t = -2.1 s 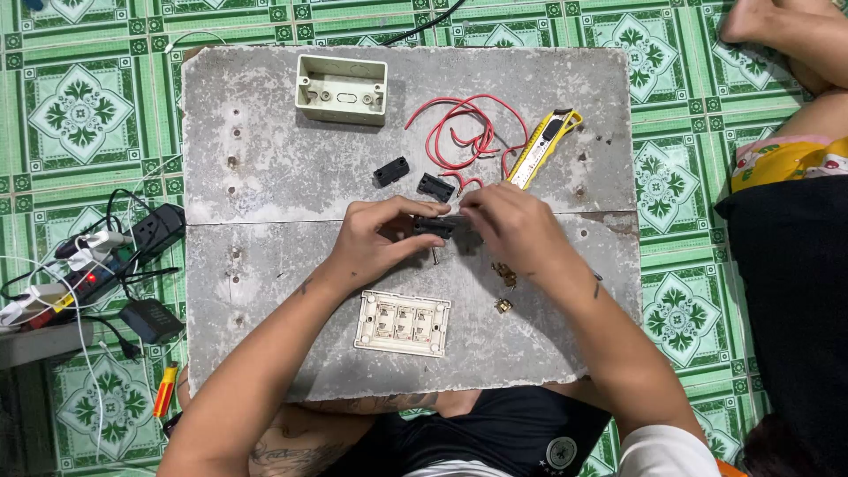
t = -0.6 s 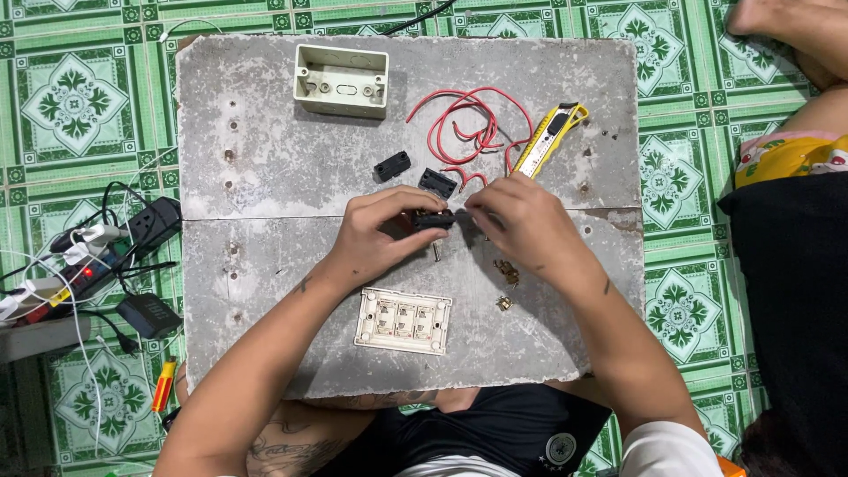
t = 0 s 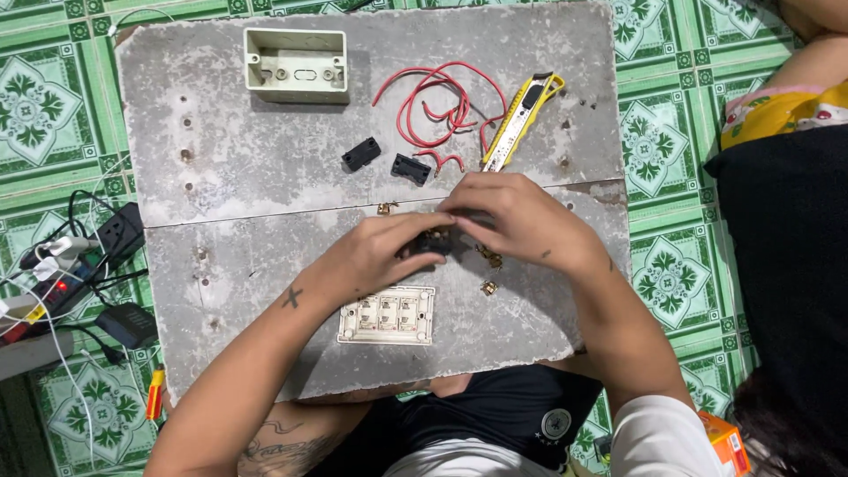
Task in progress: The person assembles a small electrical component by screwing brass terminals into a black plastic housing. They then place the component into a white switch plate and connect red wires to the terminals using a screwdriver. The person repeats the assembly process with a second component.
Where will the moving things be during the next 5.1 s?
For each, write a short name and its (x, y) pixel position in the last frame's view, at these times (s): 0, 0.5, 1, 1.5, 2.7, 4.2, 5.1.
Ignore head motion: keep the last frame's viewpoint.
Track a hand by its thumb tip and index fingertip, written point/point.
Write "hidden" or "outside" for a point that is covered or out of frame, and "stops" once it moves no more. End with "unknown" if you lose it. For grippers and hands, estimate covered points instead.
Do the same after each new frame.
black plastic switch housing: (431, 242) (432, 248) (417, 229) (418, 229) (417, 233) (413, 234) (427, 227)
thin metal screwdriver: (579, 255) (579, 255) (579, 255) (579, 255) (579, 255) (579, 255) (515, 209)
left hand: (438, 258)/(449, 224) (434, 260)/(433, 205) (423, 239)/(420, 192) (421, 240)/(425, 201) (433, 243)/(424, 215) (435, 250)/(429, 225) (432, 239)/(424, 216)
right hand: (459, 223)/(446, 214) (445, 238)/(439, 233) (489, 245)/(483, 240) (490, 260)/(490, 245) (440, 228)/(438, 229) (427, 234)/(423, 235) (523, 222)/(530, 218)

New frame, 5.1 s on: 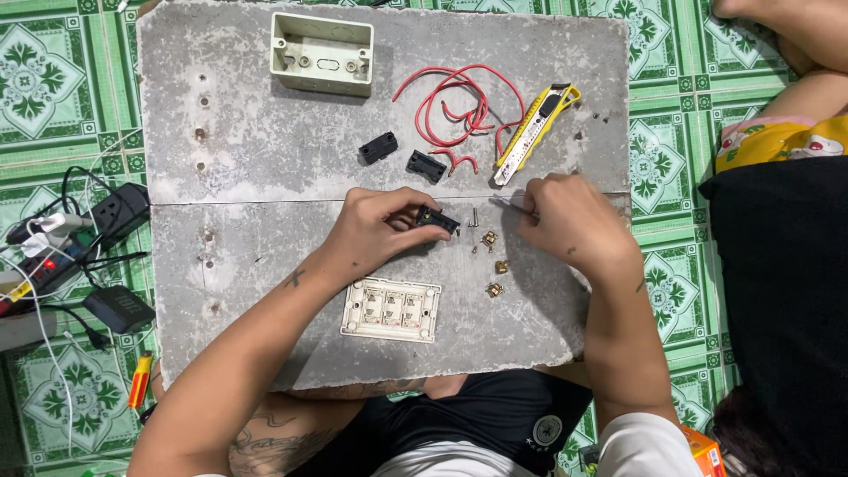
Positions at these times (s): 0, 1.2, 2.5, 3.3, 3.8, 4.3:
black plastic switch housing: (437, 221) (442, 240) (442, 242) (441, 244) (429, 218) (370, 148)
thin metal screwdriver: (522, 209) (529, 219) (507, 223) (499, 211) (547, 168) (457, 242)
left hand: (442, 233)/(436, 210) (448, 256)/(444, 231) (450, 261)/(447, 237) (445, 256)/(447, 234) (438, 227)/(433, 205) (375, 151)/(375, 123)
right hand: (527, 223)/(534, 219) (474, 236)/(461, 231) (453, 233)/(449, 212) (474, 236)/(461, 215) (530, 179)/(510, 188) (472, 244)/(457, 226)

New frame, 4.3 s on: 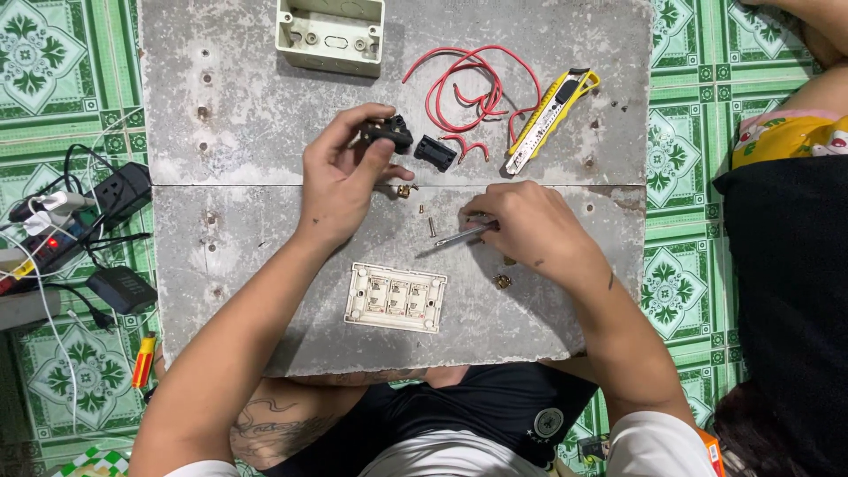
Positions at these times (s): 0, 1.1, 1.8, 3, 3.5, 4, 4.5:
black plastic switch housing: (386, 134) (434, 199) (432, 191) (434, 190) (435, 191) (426, 181) (368, 259)
thin metal screwdriver: (470, 235) (514, 268) (622, 223) (581, 206) (575, 198) (538, 243) (516, 275)
left hand: (391, 137)/(391, 108) (448, 218)/(439, 189) (446, 214)/(446, 183) (446, 215)/(448, 184) (447, 212)/(449, 181) (438, 210)/(442, 175) (382, 293)/(384, 252)
right hand: (486, 237)/(471, 218) (468, 205)/(466, 210) (544, 192)/(544, 200) (535, 194)/(512, 166) (521, 191)/(516, 181) (527, 213)/(529, 203) (504, 228)/(506, 209)

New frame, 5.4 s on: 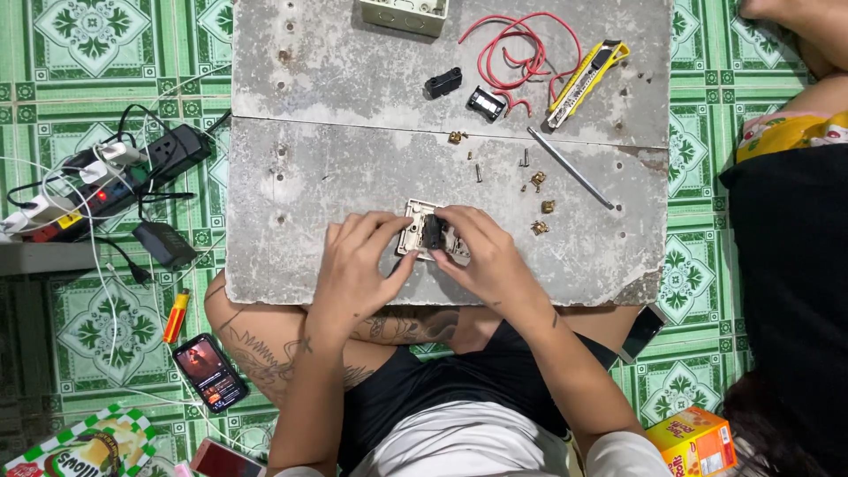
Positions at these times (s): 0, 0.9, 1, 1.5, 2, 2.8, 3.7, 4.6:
black plastic switch housing: (433, 232) (452, 236) (452, 236) (452, 236) (461, 237) stops
thin metal screwdriver: (571, 168) (571, 168) (571, 168) (571, 168) (571, 168) (571, 168) (604, 172) (575, 212)
white switch plate: (436, 235) (458, 236) (467, 237) (478, 236) stops
left hand: (413, 255)/(413, 222) (431, 262)/(426, 229) (439, 263)/(435, 230) (461, 261)/(445, 217) (461, 257)/(476, 228) (459, 256)/(477, 229) (462, 256)/(478, 228) (463, 256)/(478, 236)
right hand: (436, 247)/(433, 211) (521, 180)/(521, 165) (522, 176)/(522, 166) (512, 209)/(509, 202) (476, 255)/(475, 253) (485, 254)/(479, 253) (582, 212)/(575, 203) (519, 259)/(499, 258)

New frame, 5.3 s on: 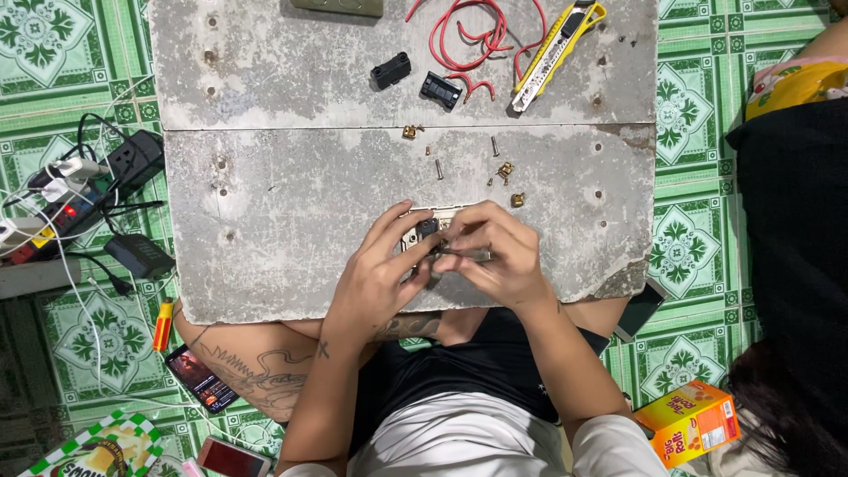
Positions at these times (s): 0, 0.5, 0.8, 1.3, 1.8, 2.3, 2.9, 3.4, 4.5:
right hand: (437, 259)/(452, 246) (455, 251)/(465, 249) (459, 247)/(444, 241) (462, 248)/(437, 240) (440, 260)/(453, 254) (450, 261)/(454, 256) (451, 264)/(455, 260) (466, 257)/(450, 254) (450, 255)/(458, 250)

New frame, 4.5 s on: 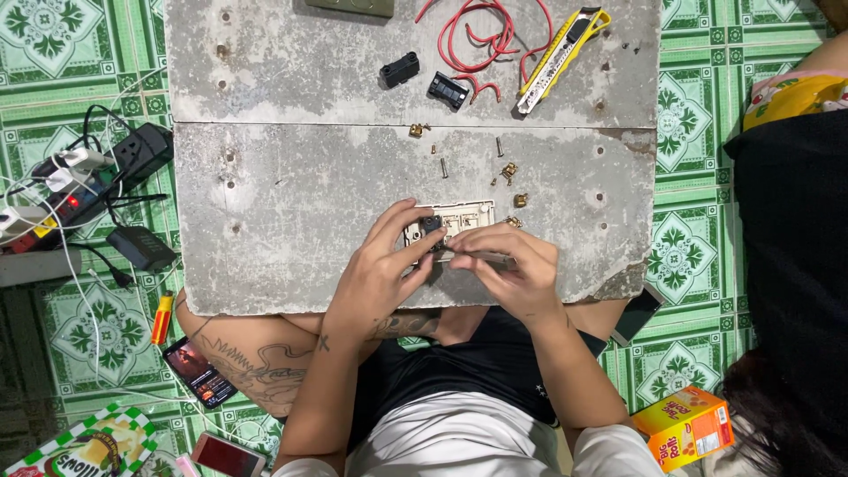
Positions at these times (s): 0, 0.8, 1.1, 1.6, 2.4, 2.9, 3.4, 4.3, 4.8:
thin metal screwdriver: (477, 254) (474, 257) (472, 259) (469, 257) (468, 259) (466, 261) (550, 226) (468, 252) (468, 257)
right hand: (456, 251)/(463, 245) (449, 257)/(456, 251) (455, 254)/(453, 254) (449, 255)/(450, 240) (449, 254)/(444, 253) (444, 256)/(455, 255) (526, 232)/(524, 219) (446, 250)/(447, 247) (438, 254)/(454, 250)

